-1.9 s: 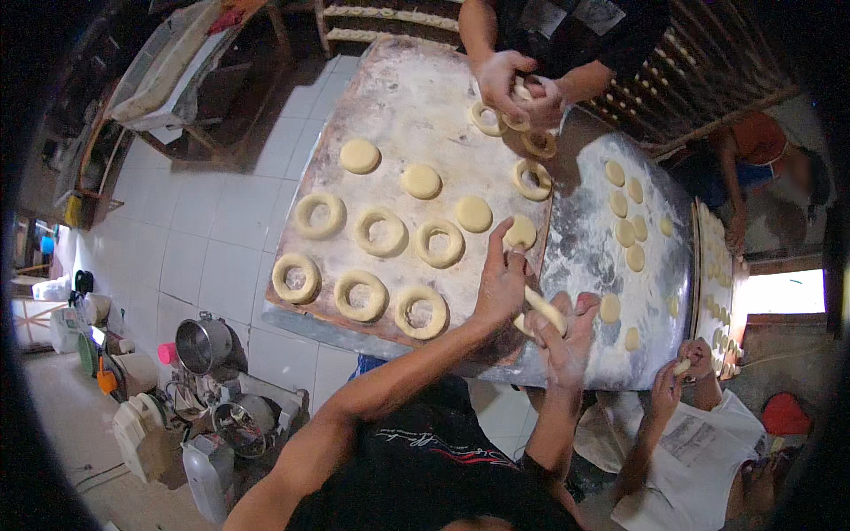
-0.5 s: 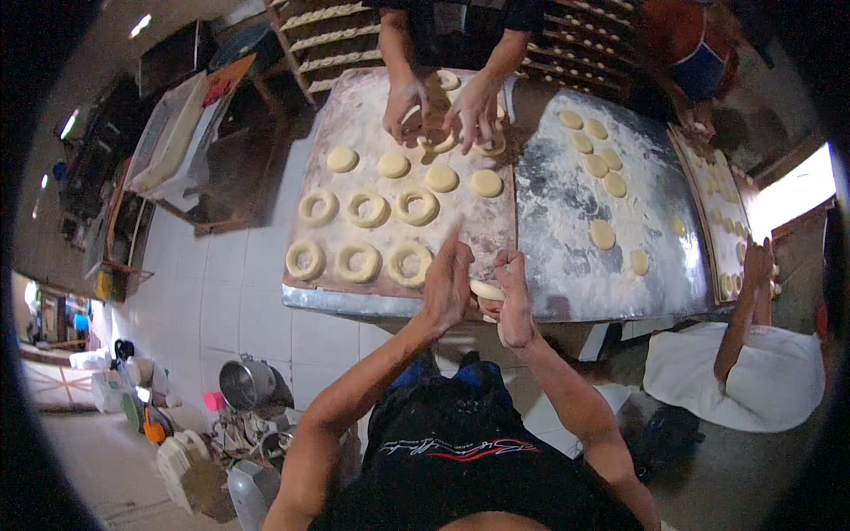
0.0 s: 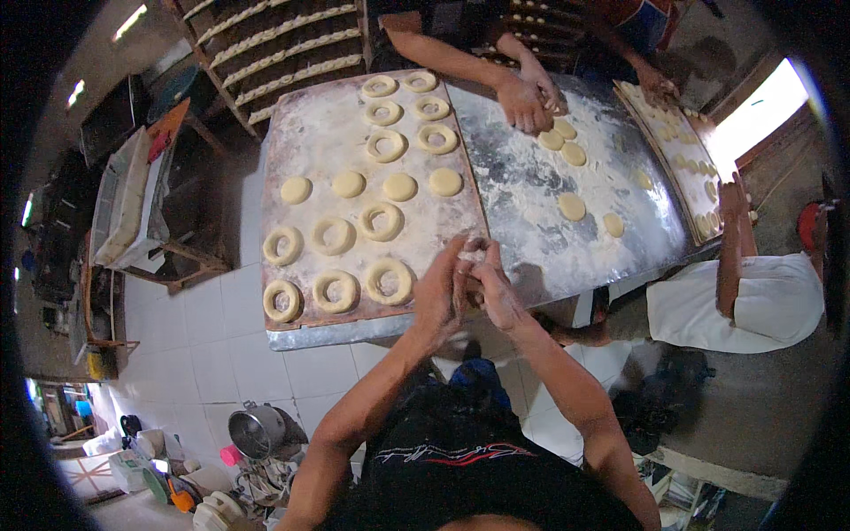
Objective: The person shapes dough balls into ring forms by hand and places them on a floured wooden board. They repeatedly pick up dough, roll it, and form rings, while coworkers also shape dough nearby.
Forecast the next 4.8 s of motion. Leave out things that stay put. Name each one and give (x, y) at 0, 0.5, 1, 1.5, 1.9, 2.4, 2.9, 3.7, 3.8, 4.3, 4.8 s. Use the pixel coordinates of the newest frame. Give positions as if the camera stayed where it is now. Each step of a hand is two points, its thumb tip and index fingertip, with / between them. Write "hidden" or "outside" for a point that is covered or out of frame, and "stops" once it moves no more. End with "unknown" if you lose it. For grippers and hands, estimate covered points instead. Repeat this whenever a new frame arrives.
dough piece shaped into a ring: (571, 206) (571, 206) (580, 211) (546, 217) (508, 214) (517, 245) (529, 257) (454, 221) (444, 222) stops
dough piece shaped into a ring: (445, 182) (445, 182) (445, 182) (445, 182) (445, 182) (445, 182) (445, 182) (445, 182) (445, 182) (434, 192) (552, 151)
left hand: (455, 252)/(453, 234) (470, 253)/(461, 230) (580, 218)/(568, 208) (530, 210)/(526, 159) (477, 178)/(459, 162) (483, 198)/(485, 186) (512, 226)/(511, 209) (432, 180)/(429, 170) (422, 177)/(412, 163) (440, 205)/(424, 190) (550, 179)/(549, 159)
right hand: (469, 256)/(471, 242) (574, 272)/(583, 257) (604, 242)/(607, 235) (543, 220)/(558, 202) (509, 227)/(521, 199) (560, 203)/(527, 217) (577, 220)/(531, 236) (467, 190)/(471, 185) (476, 175)/(484, 164) (444, 190)/(448, 173) (578, 185)/(599, 171)

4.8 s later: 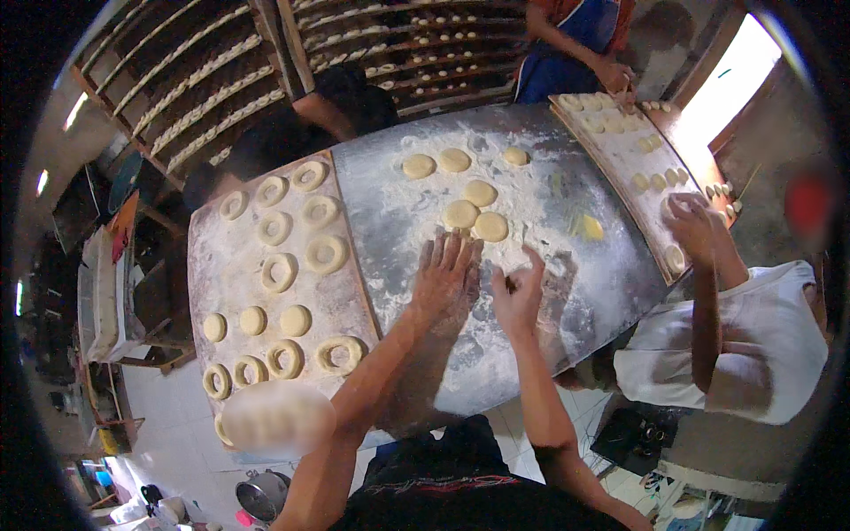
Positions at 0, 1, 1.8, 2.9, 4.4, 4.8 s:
dough piece shaped into a ring: (460, 235) (400, 323) (429, 390) (339, 287) (339, 301) (339, 301)
dough piece shaped into a ring: (295, 320) (295, 320) (295, 320) (295, 320) (512, 263) (480, 296)
left hand: (465, 265)/(461, 241) (390, 335)/(368, 274) (380, 359)/(357, 330) (326, 279)/(309, 253) (513, 271)/(504, 257) (484, 299)/(473, 270)
right hand: (498, 269)/(522, 247) (411, 322)/(416, 295) (437, 368)/(424, 357) (345, 272)/(358, 253) (517, 315)/(530, 305) (490, 297)/(493, 286)

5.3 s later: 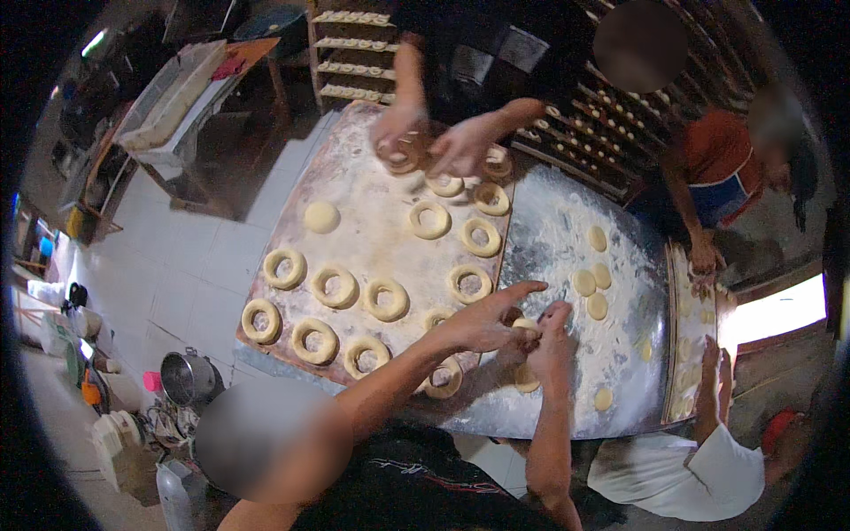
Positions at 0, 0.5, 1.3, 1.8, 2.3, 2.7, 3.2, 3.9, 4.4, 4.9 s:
dough piece shaped into a ring: (526, 329) (519, 357) (445, 324) (435, 290) (425, 266) stops
dough piece shaped into a ring: (526, 377) (526, 377) (526, 377) (526, 377) (527, 376) (527, 375) (540, 380) (517, 336) (517, 382) (444, 348)
left hand: (528, 328)/(538, 284) (492, 306)/(486, 275) (430, 288)/(419, 247) (430, 265)/(441, 237) (416, 252)/(415, 239) (513, 350)/(514, 327) (547, 388)/(552, 360) (504, 310)/(497, 281) (507, 349)/(512, 319) (419, 313)/(407, 278)
right hand: (531, 331)/(552, 313) (518, 369)/(539, 335) (454, 323)/(458, 302) (434, 277)/(439, 266) (524, 300)/(538, 284) (568, 418)/(571, 414) (546, 394)/(548, 381) (515, 355)/(543, 333) (516, 390)/(525, 360) (461, 344)/(455, 321)

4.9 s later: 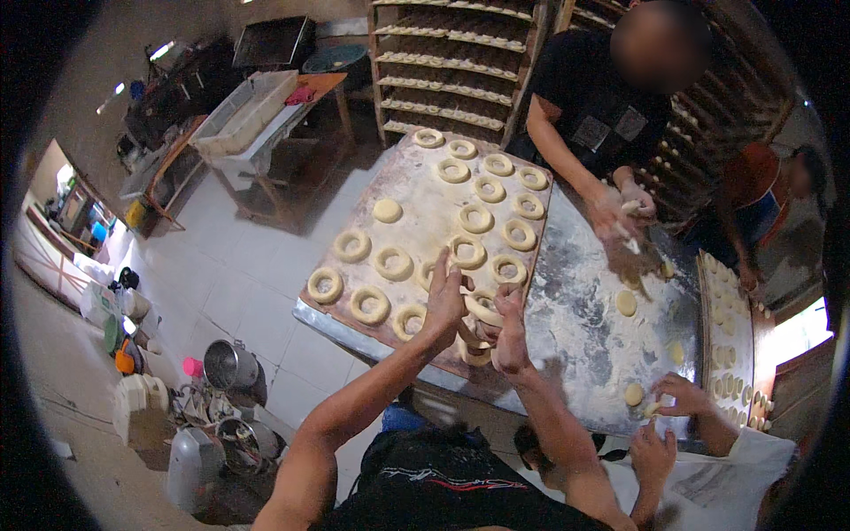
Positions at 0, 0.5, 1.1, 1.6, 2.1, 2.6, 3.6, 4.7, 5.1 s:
dough piece shaped into a ring: (481, 312) (436, 256) (425, 234) stops
dough piece shaped into a ring: (386, 210) (386, 210) (386, 215) (386, 219) (605, 329) (605, 341) (515, 307) (439, 273) (400, 244)
left hand: (461, 276)/(453, 249) (429, 242)/(434, 213) (418, 222)/(418, 201) (354, 213)/(350, 204) (595, 330)/(607, 313) (604, 341)/(603, 324) (499, 263)/(490, 234) (419, 245)/(425, 231) (389, 222)/(390, 199)
right hand: (494, 301)/(492, 287) (433, 247)/(436, 235) (465, 229)/(477, 218) (384, 228)/(395, 214) (610, 341)/(630, 334) (617, 350)/(620, 343) (509, 319)/(533, 289) (452, 261)/(446, 248) (411, 230)/(412, 230)

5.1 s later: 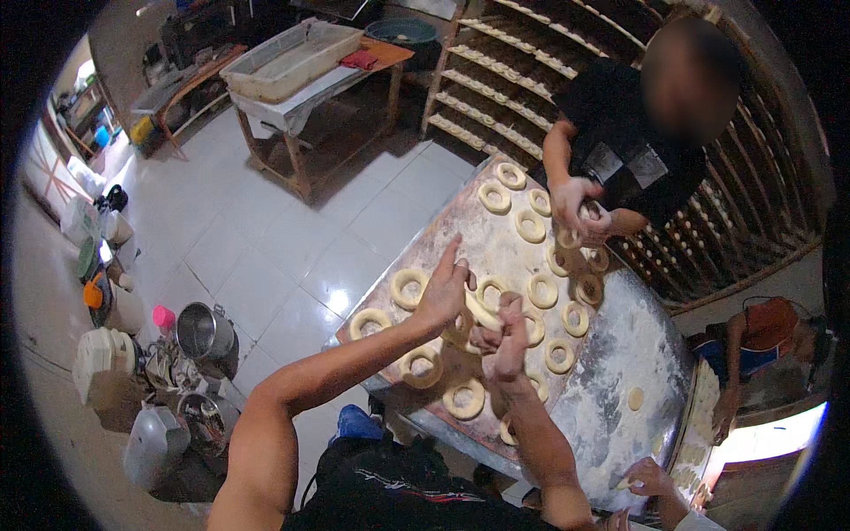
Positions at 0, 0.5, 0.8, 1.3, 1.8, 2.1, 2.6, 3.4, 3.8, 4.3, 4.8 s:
dough piece shaped into a ring: (478, 315) (481, 277) (473, 268) (479, 250) (449, 245) (452, 247) (449, 253) (450, 256) (450, 256) hidden hidden
left hand: (472, 285)/(479, 256) (467, 268)/(479, 227) (466, 242)/(480, 208) (478, 213)/(488, 184) (414, 181)/(413, 170) (447, 246)/(456, 229) (446, 252)/(454, 241) (494, 291)/(500, 279) (529, 527)/(559, 493) outside (442, 511)/(454, 500)
right hand: (501, 309)/(498, 305) (478, 276)/(481, 267) (479, 257)/(485, 245) (480, 226)/(482, 223) (516, 214)/(530, 203) (484, 248)/(487, 235) (489, 268)/(496, 255) (566, 518)/(566, 506) outside outside (331, 529)/outside

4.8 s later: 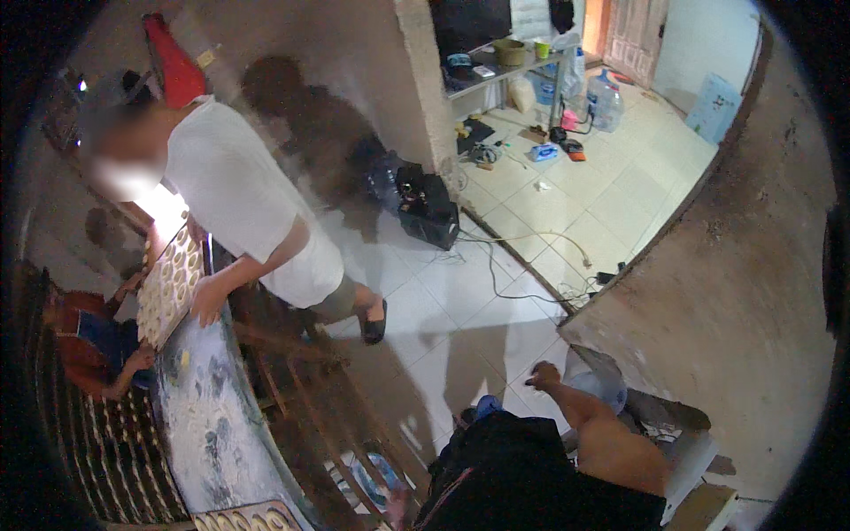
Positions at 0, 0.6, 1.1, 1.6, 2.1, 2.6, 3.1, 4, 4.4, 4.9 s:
left hand: (373, 462)/(363, 458) (403, 468)/(399, 467) (389, 457)/(389, 458) (425, 500)/(429, 499) outside outside stops
right hand: (526, 381)/(536, 375) (535, 376)/(535, 369) (526, 376)/(535, 373) (459, 351)/(462, 351) (300, 477)/(291, 473) (267, 474)/(256, 463) (270, 487)/(264, 476) stops

